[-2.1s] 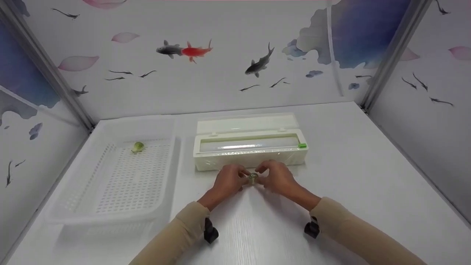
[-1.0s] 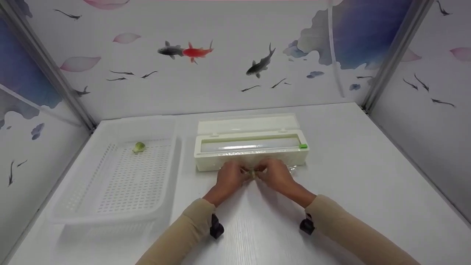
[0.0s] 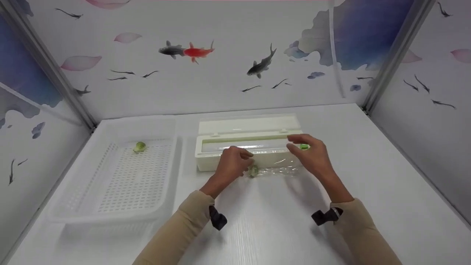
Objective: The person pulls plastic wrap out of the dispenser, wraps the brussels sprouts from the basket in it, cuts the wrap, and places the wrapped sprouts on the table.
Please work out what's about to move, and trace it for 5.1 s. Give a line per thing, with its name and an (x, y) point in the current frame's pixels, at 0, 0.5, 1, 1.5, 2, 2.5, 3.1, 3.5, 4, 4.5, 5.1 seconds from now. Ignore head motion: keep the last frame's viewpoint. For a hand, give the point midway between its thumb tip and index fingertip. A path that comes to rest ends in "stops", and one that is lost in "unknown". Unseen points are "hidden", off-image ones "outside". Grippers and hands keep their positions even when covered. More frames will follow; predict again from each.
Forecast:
green slide cutter: (304, 146) (304, 146) (304, 146) (304, 146) (304, 146) (301, 144) (299, 144) (296, 144) (293, 145) (280, 146) (255, 147)
left hand: (258, 159) (281, 138) (296, 140) (304, 142) (305, 144) (302, 144) (300, 145) (296, 144) (298, 144) (286, 146) (259, 148)
right hand: (291, 142) (303, 140) stops

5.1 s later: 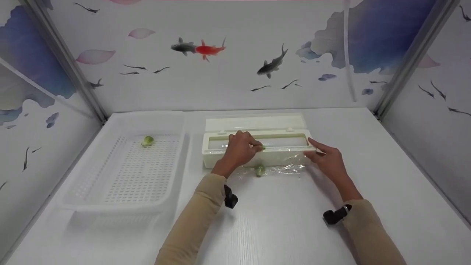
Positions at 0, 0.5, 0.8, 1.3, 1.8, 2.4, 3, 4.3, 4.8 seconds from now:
green slide cutter: (261, 147) (237, 149) (230, 148) (214, 149) (207, 150) stops
left hand: (266, 148) (241, 149) (233, 150) (217, 150) (210, 148) (221, 153) (222, 155) (221, 170) (220, 179)
right hand: (308, 145) (309, 145) (309, 146) (309, 146) (309, 146) (306, 149) (306, 149) (305, 157) (308, 166)

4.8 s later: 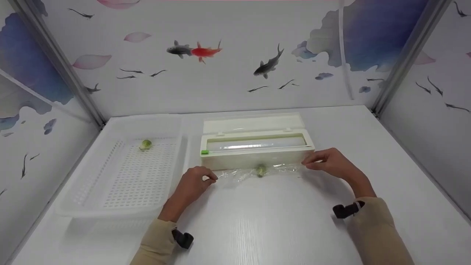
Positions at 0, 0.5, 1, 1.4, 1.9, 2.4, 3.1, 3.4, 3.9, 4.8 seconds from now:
brussels sprout: (261, 171) (261, 171) (261, 171) (261, 171) (261, 171) (259, 172) (260, 175) (258, 175) (259, 174) (256, 181)
left hand: (219, 181) (219, 185) (221, 182) (220, 172) (249, 165) (261, 170) (263, 177) (262, 177) (262, 179) (264, 185)
right hand: (307, 166) (305, 172) (305, 173) (305, 158) (277, 165) (265, 171) (265, 175) (264, 177) (263, 180) (263, 181)

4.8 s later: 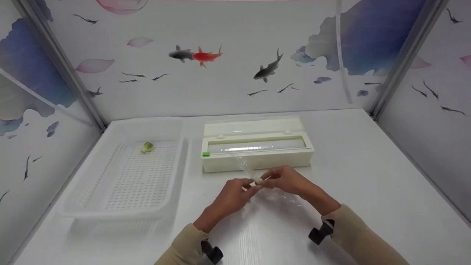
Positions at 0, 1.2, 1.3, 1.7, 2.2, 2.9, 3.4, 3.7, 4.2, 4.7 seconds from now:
brussels sprout: (257, 183) (264, 192) (264, 192) (263, 194) stops
sheet of clear plastic wrap: (257, 181) (264, 192) (264, 192) (262, 191) (263, 185) (267, 185) stops
right hand: (263, 183) (266, 191) (266, 192) (265, 192) (264, 191) (265, 193) (266, 191) stops

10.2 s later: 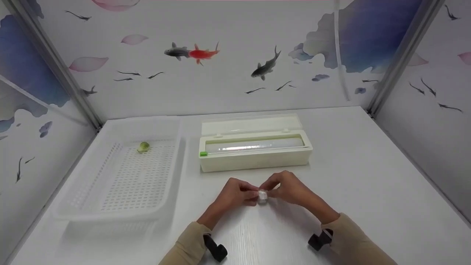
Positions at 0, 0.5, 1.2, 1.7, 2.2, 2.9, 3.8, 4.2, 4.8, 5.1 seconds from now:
brussels sprout: (263, 196) (263, 196) (262, 197) (261, 197) (261, 196) (269, 188) (299, 176) (311, 175) (324, 178) (328, 178)
sheet of clear plastic wrap: (263, 196) (263, 196) (262, 197) (261, 197) (261, 196) (269, 188) (298, 176) (311, 175) (324, 178) (328, 178)
left hand: (262, 193) (264, 193) (265, 194) (265, 195) (264, 195) (271, 188) (298, 174) (310, 175) (325, 179) (328, 179)
right hand: (266, 193) (268, 193) (265, 199) (266, 197) (265, 194) (273, 184) (303, 178) (314, 177) (326, 181) (331, 179)

